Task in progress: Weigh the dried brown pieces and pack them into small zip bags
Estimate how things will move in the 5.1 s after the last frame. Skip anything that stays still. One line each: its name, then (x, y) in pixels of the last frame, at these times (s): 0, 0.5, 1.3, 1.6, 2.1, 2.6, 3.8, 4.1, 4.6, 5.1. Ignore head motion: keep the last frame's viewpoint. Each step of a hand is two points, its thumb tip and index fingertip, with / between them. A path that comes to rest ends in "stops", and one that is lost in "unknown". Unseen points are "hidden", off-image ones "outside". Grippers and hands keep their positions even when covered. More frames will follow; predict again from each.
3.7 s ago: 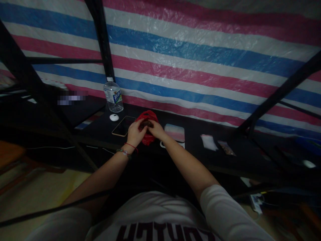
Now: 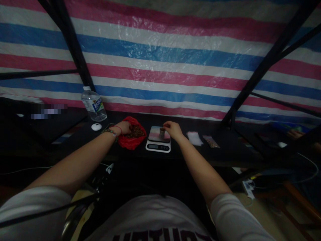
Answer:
small clear zip bag: hidden hidden hidden hidden hidden hidden hidden hidden (190, 136) (180, 128)
left hand: (130, 133)/(131, 131) (129, 133)/(131, 132) (132, 132)/(135, 130) (131, 132)/(135, 131) (153, 132)/(155, 130) (159, 134)/(159, 133) (137, 132)/(136, 131) (137, 131)/(137, 130) (141, 140)/(142, 138) (144, 138)/(147, 137)
right hand: (165, 127)/(164, 125) (165, 145)/(170, 137) (182, 138)/(180, 137) (181, 139)/(179, 137) (180, 140)/(178, 138) (180, 140)/(177, 139) (179, 140)/(177, 139) (182, 140)/(180, 138) (191, 142)/(191, 143) (185, 130)/(183, 131)

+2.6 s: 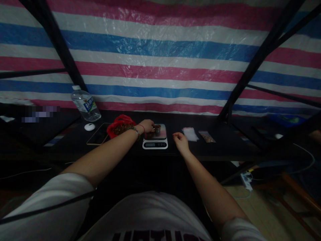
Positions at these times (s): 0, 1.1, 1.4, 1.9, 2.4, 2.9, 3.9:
small clear zip bag: hidden hidden hidden (186, 132) (174, 124) (147, 140) (145, 142)
left hand: (154, 132)/(154, 130) (131, 130)/(130, 130) (131, 129)/(131, 128) (134, 138)/(136, 136) (136, 136)/(140, 134) (141, 142)/(142, 146) (146, 143)/(146, 145)
right hand: (175, 136)/(173, 135) (175, 136)/(173, 136) (177, 136)/(176, 134) (187, 138)/(187, 138) (178, 125)/(177, 127) (151, 135)/(150, 137) (145, 143)/(141, 140)

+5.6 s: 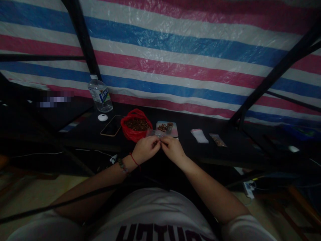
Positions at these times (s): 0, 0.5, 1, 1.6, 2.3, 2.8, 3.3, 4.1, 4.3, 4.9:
small clear plastic cup: (170, 127) (170, 127) (173, 127) (171, 132) (161, 139) (161, 138) (161, 134) (185, 132) stops
small clear zip bag: (157, 135) (157, 144) (153, 137) (155, 137) (156, 141) (156, 142) (155, 140) (152, 136) (151, 135) (150, 134)
left hand: (159, 143)/(159, 146) (161, 154)/(163, 139) (159, 143)/(156, 131) (160, 143)/(156, 132) (162, 146)/(160, 137) (163, 146)/(160, 136) (162, 144)/(158, 134) (158, 139)/(155, 132) (157, 137)/(154, 131) (155, 136)/(152, 131)
right hand: (162, 143)/(157, 142) (156, 149)/(155, 147) (168, 129)/(172, 124) (165, 136)/(167, 128) (164, 144)/(159, 136) (165, 142)/(159, 133) (165, 137)/(162, 129) (184, 134)/(185, 128) (183, 130)/(184, 121) (161, 131)/(160, 124)

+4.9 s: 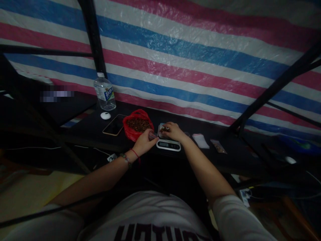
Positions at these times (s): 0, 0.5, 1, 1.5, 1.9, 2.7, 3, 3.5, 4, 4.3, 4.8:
small clear zip bag: (152, 136) (152, 136) (154, 137) (159, 133) (162, 128) (160, 128) (158, 133) stops
handful of dried brown pieces: (165, 130) (166, 132) (167, 130) (165, 128) (162, 122) (161, 124) hidden hidden hidden hidden hidden
left hand: (158, 138)/(154, 133) (158, 138)/(155, 132) (159, 141)/(156, 133) (163, 137)/(160, 130) (167, 131)/(162, 126) (164, 131)/(161, 127) (162, 135)/(159, 130) stops
right hand: (163, 133)/(163, 126) (165, 133)/(163, 131) (168, 131)/(164, 131) (168, 129)/(165, 128) (162, 122)/(160, 119) (166, 122)/(159, 122) (170, 125)/(167, 126) (162, 132)/(159, 130) (170, 133)/(167, 132) (170, 132)/(167, 132) (169, 129)/(167, 130)

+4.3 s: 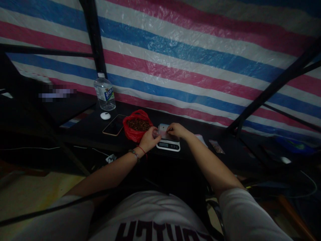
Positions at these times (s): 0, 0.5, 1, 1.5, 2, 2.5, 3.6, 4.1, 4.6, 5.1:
small clear zip bag: (157, 134) (157, 134) (157, 133) (157, 133) (157, 133) (157, 134) (160, 134) (170, 141) stops
left hand: (160, 136)/(158, 131) (161, 136)/(159, 131) (161, 137)/(158, 131) (160, 135)/(158, 130) (161, 135)/(158, 131) (161, 135)/(158, 131) (163, 139)/(162, 130) (170, 147)/(170, 144) (168, 136)/(167, 136) (166, 134)/(165, 134)
right hand: (169, 132)/(167, 132) (169, 130)/(166, 130) (160, 129)/(157, 127) (166, 122)/(161, 121) (164, 128)/(164, 127) (168, 131)/(167, 131) (162, 137)/(161, 137) (176, 136)/(175, 132) (174, 137)/(174, 137) (175, 135)/(174, 136)

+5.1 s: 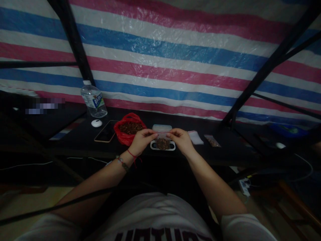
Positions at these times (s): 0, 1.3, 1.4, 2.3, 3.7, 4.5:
small clear zip bag: (162, 141) (163, 142) (163, 140) (174, 122) stops
small zip bag of brown pieces: (213, 141) (213, 141) (213, 141) (210, 141) hidden (182, 123)
left hand: (158, 135)/(157, 135) (159, 135)/(159, 135) (158, 133)/(158, 132) (142, 122)/(141, 121) (131, 120)/(132, 121) (146, 131)/(142, 127)
right hand: (166, 135)/(167, 135) (162, 142)/(160, 139) (160, 147)/(158, 142) (204, 137)/(207, 137) unknown

